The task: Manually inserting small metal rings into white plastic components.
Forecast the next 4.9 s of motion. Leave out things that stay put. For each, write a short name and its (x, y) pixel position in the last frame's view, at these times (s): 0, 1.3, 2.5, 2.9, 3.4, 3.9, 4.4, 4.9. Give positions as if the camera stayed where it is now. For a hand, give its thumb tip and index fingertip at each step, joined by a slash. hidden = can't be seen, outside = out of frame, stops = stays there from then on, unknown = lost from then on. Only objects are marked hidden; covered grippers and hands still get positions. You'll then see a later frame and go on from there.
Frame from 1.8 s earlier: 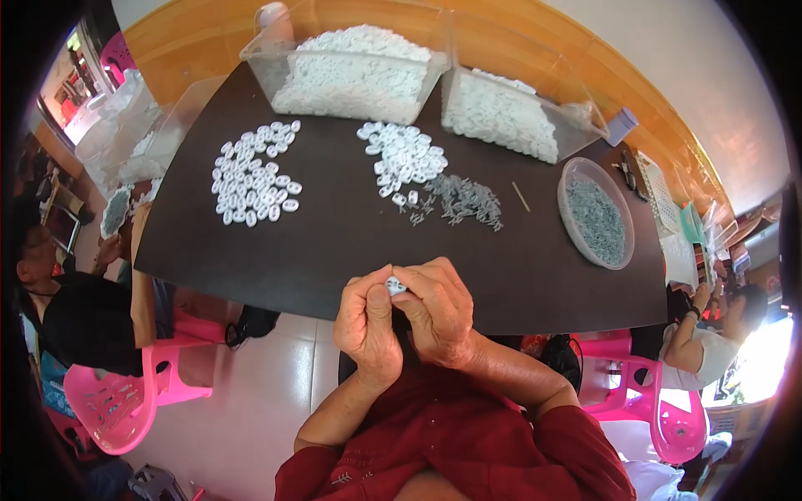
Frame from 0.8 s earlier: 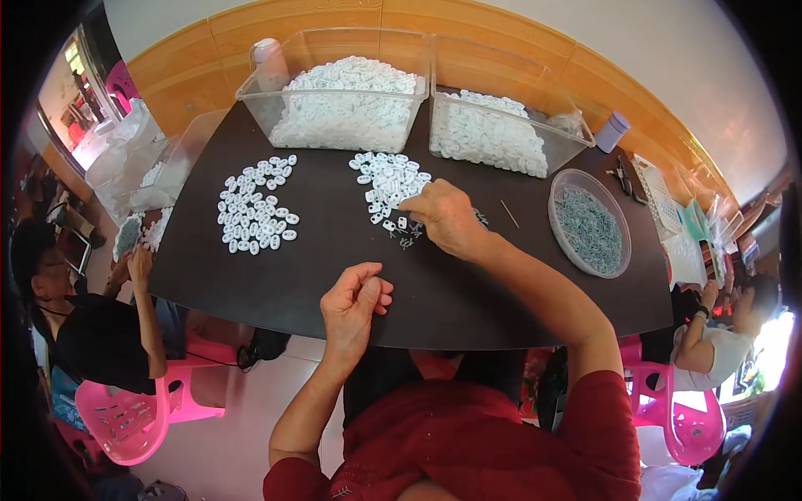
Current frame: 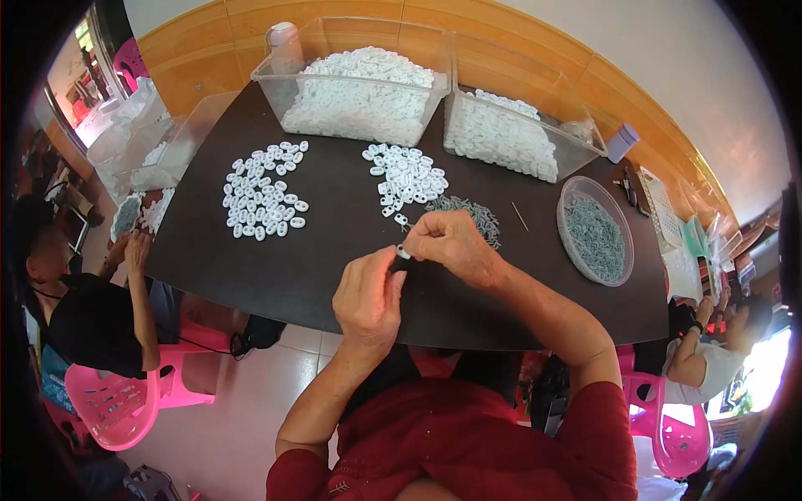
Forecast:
small white two-hole plastic insert: (403, 252) (375, 262) hidden (374, 264) (371, 261) (384, 276) (388, 279) (381, 281)
small gray pin: hidden hidden hidden (417, 231) (400, 255) (394, 275) stops
left hand: (398, 268)/(391, 252) (375, 263)/(377, 259) unknown
right hand: (410, 245)/(413, 250) (431, 227)/(427, 223) (417, 235)/(421, 235) (423, 230)/(422, 222) (411, 253)/(409, 246) (406, 276)/(400, 268) (405, 283)/(402, 262) (402, 283)/(399, 266)

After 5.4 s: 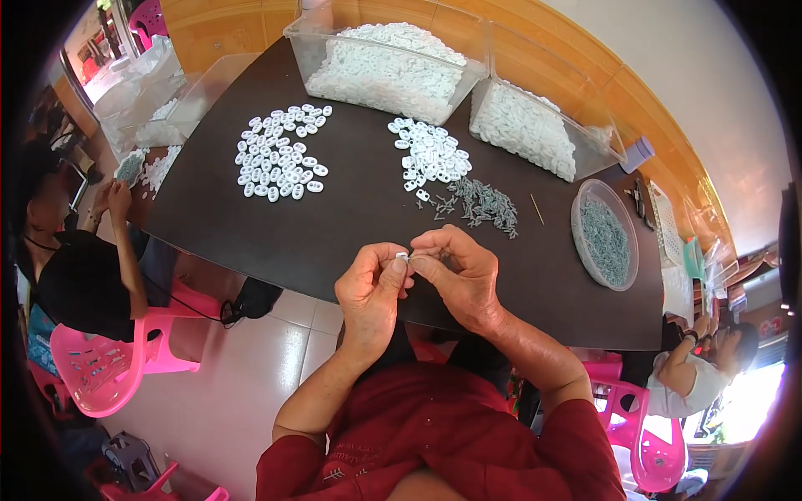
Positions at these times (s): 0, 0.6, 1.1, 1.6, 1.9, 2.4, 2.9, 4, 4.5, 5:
small white two-hole plastic insert: (401, 257) (398, 254) (404, 260) (397, 245) (388, 240) (390, 243) (389, 242) (408, 264) stops
small gray pin: (410, 258) (406, 255) (403, 248) (400, 243) (398, 239) (400, 242) (400, 241) (417, 266) stops
white oval plastic shell: hidden hidden hidden hidden hidden (393, 166) (385, 168) (432, 252) (428, 257) (422, 258)
left hand: (402, 258)/(406, 255) (397, 256)/(401, 248) (405, 263)/(405, 254) (396, 248)/(398, 237) (388, 243)/(390, 228) (392, 247)/(394, 233) (391, 247)/(393, 233) (406, 261)/(408, 255) (409, 267)/(406, 254) (408, 270)/(403, 250)
right hand: (419, 260)/(419, 244) (413, 259)/(414, 249) (417, 257)/(416, 256) (417, 243)/(414, 240) (430, 159)/(425, 150) (418, 149)/(415, 143) (392, 168)/(391, 161) (437, 248)/(427, 244) (435, 256)/(425, 245) (431, 258)/(420, 246)

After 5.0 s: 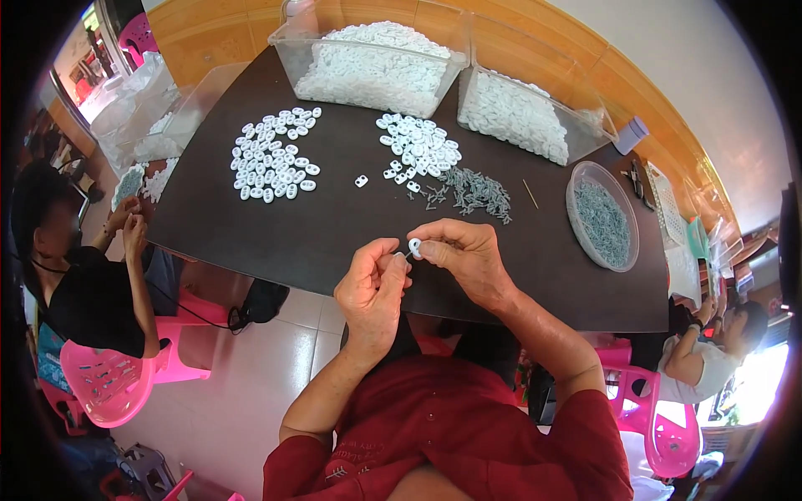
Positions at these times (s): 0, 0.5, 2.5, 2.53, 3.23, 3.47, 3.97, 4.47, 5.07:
small white two-hole plastic insert: (400, 256) (399, 257) (398, 250) (398, 250) (401, 263) (403, 267) (397, 265) (399, 272) hidden
white oval plastic shell: (415, 248) (406, 252) (407, 255) (406, 255) (399, 254) (399, 258) (393, 257) (397, 263) (398, 276)
left hand: (401, 260)/(395, 241) (401, 259)/(395, 238) (394, 252)/(393, 244) (394, 252)/(394, 244) (393, 260)/(394, 241) (391, 265)/(391, 243) (382, 261)/(385, 246) (384, 269)/(389, 250) (385, 285)/(390, 262)
right hand: (423, 247)/(412, 236) (416, 250)/(407, 240) (409, 266)/(404, 239) (409, 266)/(404, 239) (407, 268)/(405, 242) (409, 270)/(406, 244) (398, 276)/(400, 245) (399, 271)/(404, 252) (396, 282)/(405, 261)

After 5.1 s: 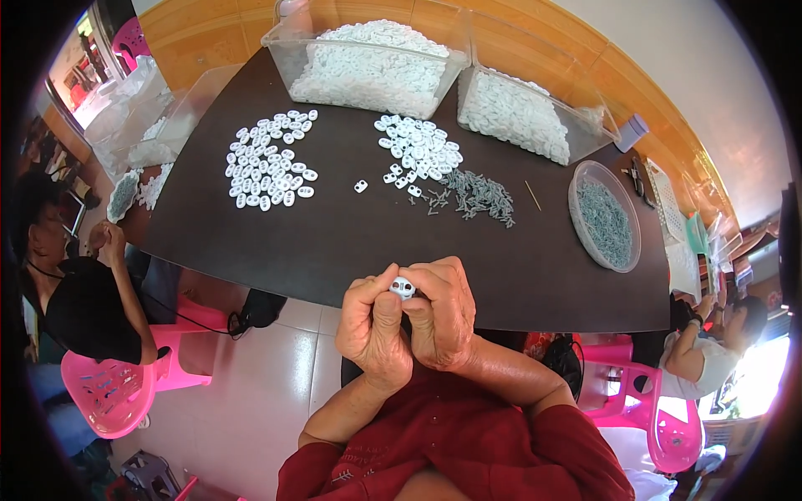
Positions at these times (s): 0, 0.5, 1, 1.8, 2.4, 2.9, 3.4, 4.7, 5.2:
white oval plastic shell: (402, 287) (414, 299) (416, 298) hidden hidden hidden hidden hidden hidden
small white two-hole plastic insert: (361, 185) (361, 185) (361, 185) hidden hidden (428, 262) (423, 273) (400, 258) (406, 266)
small gray pin: hidden hidden hidden hidden hidden hidden hidden (423, 254) (416, 268)
left hand: (390, 297)/(393, 273) (404, 307)/(402, 285) (408, 305)/(406, 284) (356, 192)/(355, 183) (378, 201)/(382, 199) (424, 256)/(424, 236) (429, 280)/(426, 264) (402, 256)/(405, 253) (409, 267)/(412, 265)
right hand: (401, 294)/(410, 272) (411, 309)/(419, 283) (412, 299)/(422, 280) (557, 90)/(559, 87) (504, 155)/(501, 145) (438, 264)/(431, 254) (435, 275)/(442, 270) (432, 259)/(431, 248) (424, 269)/(421, 262)

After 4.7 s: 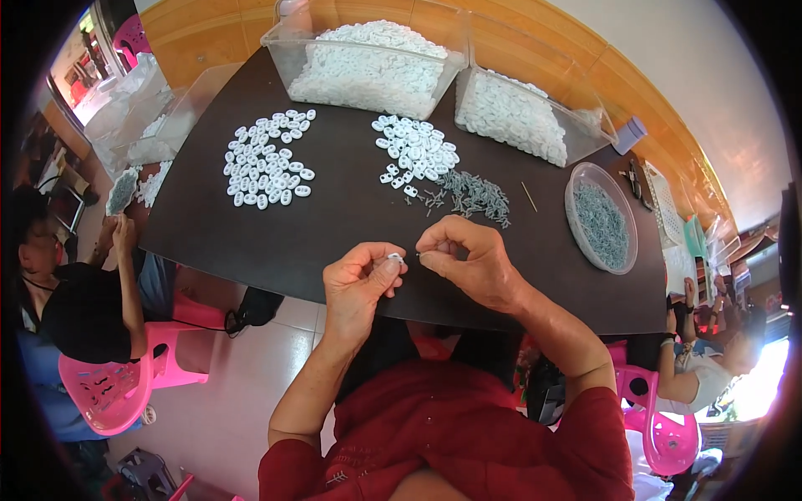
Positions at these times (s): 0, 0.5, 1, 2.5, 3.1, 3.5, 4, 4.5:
small gray pin: (417, 254) (410, 269) (410, 268) (397, 249) (398, 254) stops
left hand: (396, 256)/(400, 254) (403, 267)/(406, 265) (406, 270)/(405, 266) (391, 252)/(396, 249) (387, 257)/(391, 249) stops
right hand: (427, 259)/(426, 248) (418, 270)/(415, 262) (416, 268)/(416, 259) (405, 245)/(403, 245) (449, 183)/(446, 177) (508, 209)/(508, 202) (508, 250)/(510, 248) (482, 195)/(485, 197)

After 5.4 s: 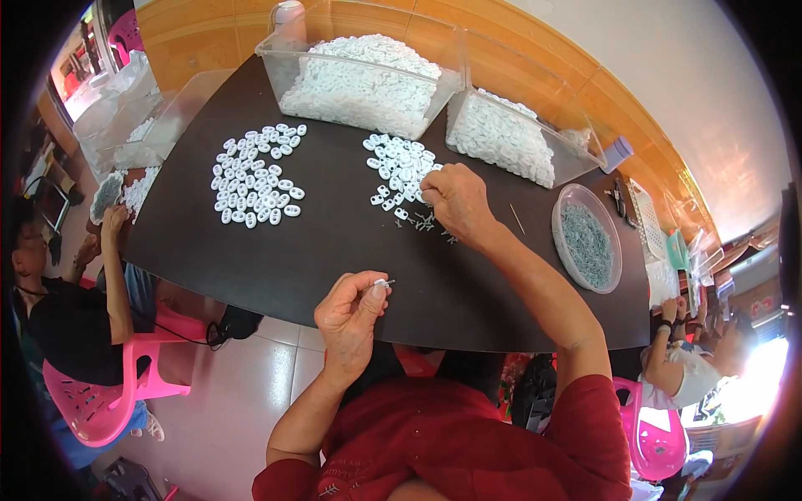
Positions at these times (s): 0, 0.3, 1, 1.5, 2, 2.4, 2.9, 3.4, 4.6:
white oval plastic shell: hidden hidden (415, 201) (386, 261) (399, 273) (399, 269) (396, 270) (394, 272) (391, 275)
left hand: (382, 287)/(383, 278) (383, 287)/(385, 277) (382, 286)/(384, 276) (371, 272)/(377, 267) (375, 277)/(379, 266) (385, 284)/(386, 271) stops
right hand: (428, 192)/(430, 191) (422, 191)/(426, 191) (416, 207)/(417, 199) (393, 257)/(393, 250) (407, 274)/(399, 262) (408, 267)/(400, 260) (406, 270)/(399, 260) (401, 273)/(395, 262) (402, 276)/(393, 267)

